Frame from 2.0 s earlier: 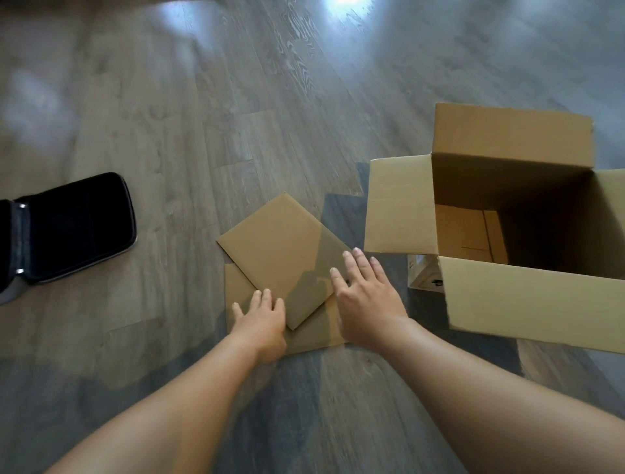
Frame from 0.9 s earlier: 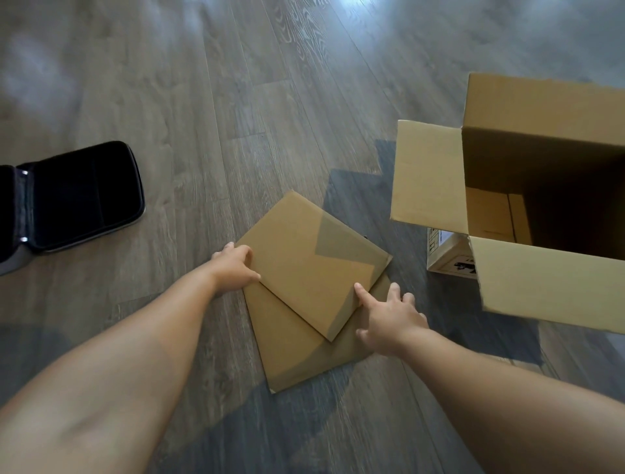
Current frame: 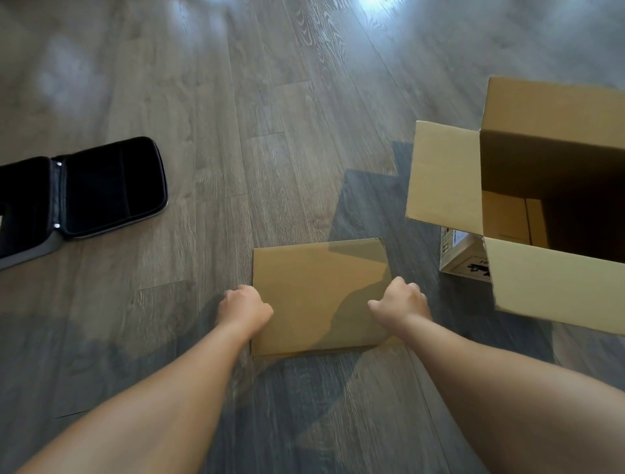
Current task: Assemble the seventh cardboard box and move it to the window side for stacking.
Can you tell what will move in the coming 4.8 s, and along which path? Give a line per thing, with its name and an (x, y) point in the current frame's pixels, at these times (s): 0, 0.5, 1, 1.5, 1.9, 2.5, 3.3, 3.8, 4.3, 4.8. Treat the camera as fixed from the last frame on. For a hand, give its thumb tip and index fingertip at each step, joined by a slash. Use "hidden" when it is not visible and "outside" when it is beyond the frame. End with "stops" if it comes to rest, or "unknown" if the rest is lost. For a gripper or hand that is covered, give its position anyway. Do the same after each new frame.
flat cardboard sheet: (320, 296) (315, 288) (278, 198) (432, 160) (575, 192) (332, 211) (332, 211) (332, 211) (332, 211) hidden
flat cardboard sheet: (320, 352) (315, 341) (278, 262) (422, 220) (562, 250) hidden hidden hidden hidden hidden
brown cardboard box: (555, 210) (555, 210) (555, 210) (555, 210) (555, 210) (551, 215) (341, 200) (335, 200) (332, 187) (335, 194)
left hand: (259, 305)/(252, 305) (250, 297)/(240, 291) (212, 221)/(206, 218) (372, 182)/(364, 172) (496, 216)/(488, 205) (461, 227)/(467, 197) (261, 231)/(265, 200) (239, 227)/(213, 195) (237, 176)/(237, 148) (234, 245)/(273, 212)
right hand: (374, 303)/(388, 299) (369, 299)/(376, 286) (324, 215)/(338, 207) (486, 181)/(500, 168) outside (581, 243)/(606, 224) (396, 219)/(397, 202) (434, 210)/(464, 182) (449, 169)/(475, 138) (433, 217)/(404, 201)

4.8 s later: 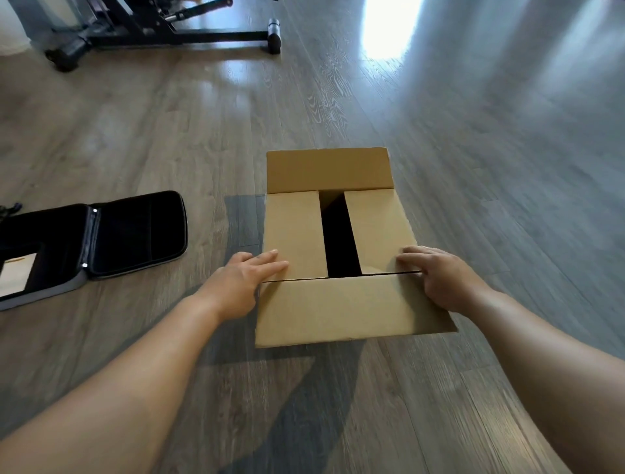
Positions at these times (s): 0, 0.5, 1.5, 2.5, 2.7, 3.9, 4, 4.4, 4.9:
brown cardboard box: (340, 249) (338, 242) (370, 296) (368, 290) (347, 276) hidden hidden hidden hidden
left hand: (249, 290)/(285, 262) (274, 272)/(281, 263) (298, 329)/(296, 272) (326, 291)/(307, 250) (305, 278)/(284, 241) unknown
right hand: (424, 273)/(399, 258) (415, 262)/(409, 258) (427, 252)/(440, 246) (407, 280)/(424, 258) (385, 267)/(401, 243) unknown

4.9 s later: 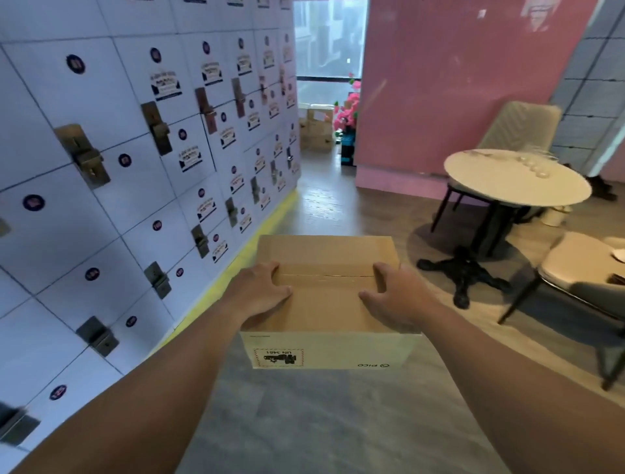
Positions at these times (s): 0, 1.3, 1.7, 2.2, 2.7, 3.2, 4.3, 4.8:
brown cardboard box: (329, 297) (318, 112) (317, 96) (326, 84) (326, 76) (326, 72) (305, 71) (301, 81)
left hand: (293, 285)/(287, 271) (307, 117)/(304, 116) (309, 104)/(307, 103) (317, 92)/(314, 92) (318, 83)/(317, 83) (318, 79)/(315, 79) (298, 77)/(296, 76) (294, 87)/(293, 86)
right hand: (360, 289)/(376, 275) (330, 120)/(336, 119) (329, 106)/(336, 106) (334, 92)/(339, 93) (334, 83)/(339, 84) (332, 78)/(335, 79) (312, 80)/(312, 79) (308, 89)/(309, 89)

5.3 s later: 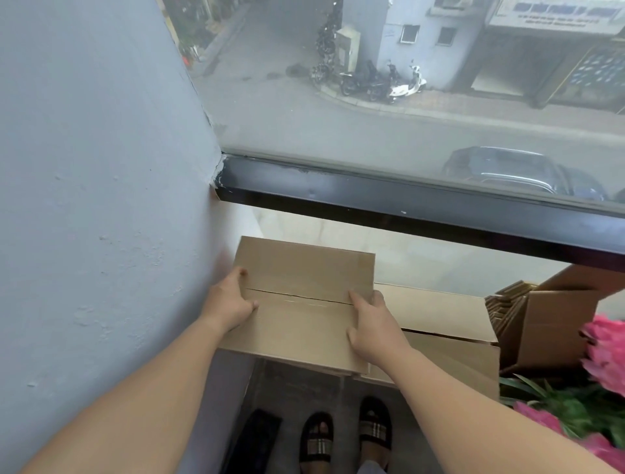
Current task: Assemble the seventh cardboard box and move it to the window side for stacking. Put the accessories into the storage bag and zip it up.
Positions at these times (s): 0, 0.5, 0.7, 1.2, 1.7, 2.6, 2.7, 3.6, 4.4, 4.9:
brown cardboard box: (301, 305) (305, 322) (305, 322) hidden hidden hidden hidden hidden hidden hidden
left hand: (257, 303)/(246, 274) (332, 276)/(320, 263) (436, 281)/(421, 264) outside unknown
right hand: (354, 327)/(352, 290) (420, 309)/(430, 288) (532, 331)/(539, 313) outside unknown

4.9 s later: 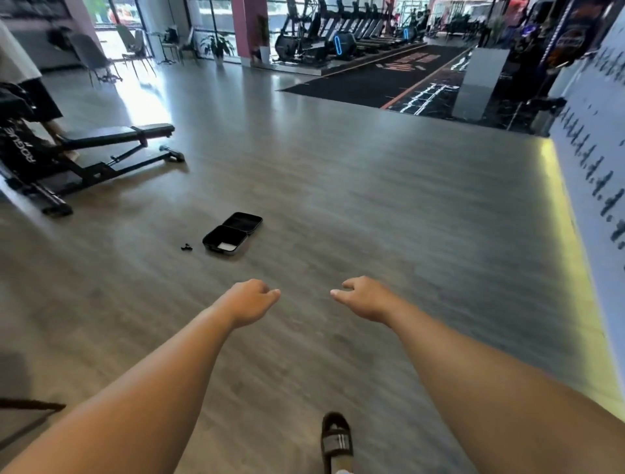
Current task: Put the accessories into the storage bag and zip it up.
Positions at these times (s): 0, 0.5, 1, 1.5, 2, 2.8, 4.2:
black forked clamp mount: (186, 247) (186, 247) (186, 247) (186, 247) (186, 247) (186, 246) (220, 237)
left hand: (279, 290)/(269, 298) (233, 190)/(227, 199) (181, 159)/(178, 170) (166, 146)/(164, 155) (159, 160)/(157, 168) (178, 243)/(177, 245) (217, 234)/(215, 234)
right hand: (329, 293)/(343, 286) (262, 187)/(271, 191) (213, 156)/(221, 163) (190, 148)/(199, 156) (176, 157)/(187, 163) (187, 241)/(191, 240) (221, 236)/(222, 235)

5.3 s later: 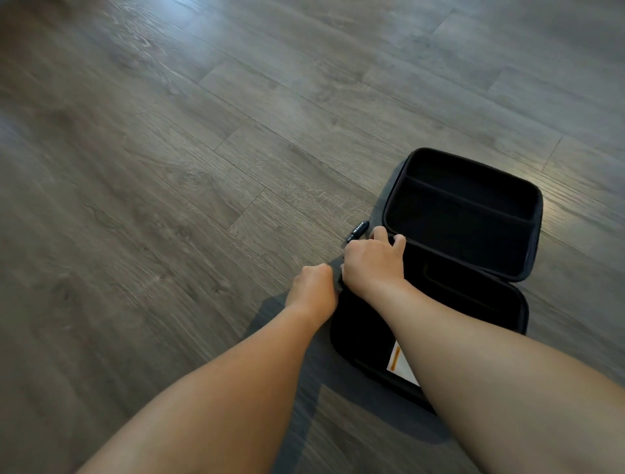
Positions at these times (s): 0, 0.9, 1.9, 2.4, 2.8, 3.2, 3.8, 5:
black zippered storage case: (447, 269) (447, 269) (447, 269) (447, 269) (447, 269) (447, 269) (447, 269) (451, 255)
black angled bracket: hidden (395, 249) hidden hidden hidden hidden hidden (441, 265)
short black cylindrical rod: (357, 232) (357, 232) (357, 232) (351, 236) (349, 230) (397, 219) (470, 291) (466, 296)
left hand: (329, 286)/(326, 292) (379, 255)/(375, 264) (377, 243)/(375, 256) (340, 246)/(337, 246) (337, 234)/(339, 239) (388, 222)/(389, 227) (456, 281)/(455, 284) (387, 195)/(395, 188)
right hand: (352, 262)/(352, 267) (405, 255)/(405, 249) (412, 249)/(420, 232) (372, 230)/(367, 233) (367, 230)/(363, 234) (411, 227)/(411, 213) (482, 294)/(483, 284) (523, 213)/(528, 201)

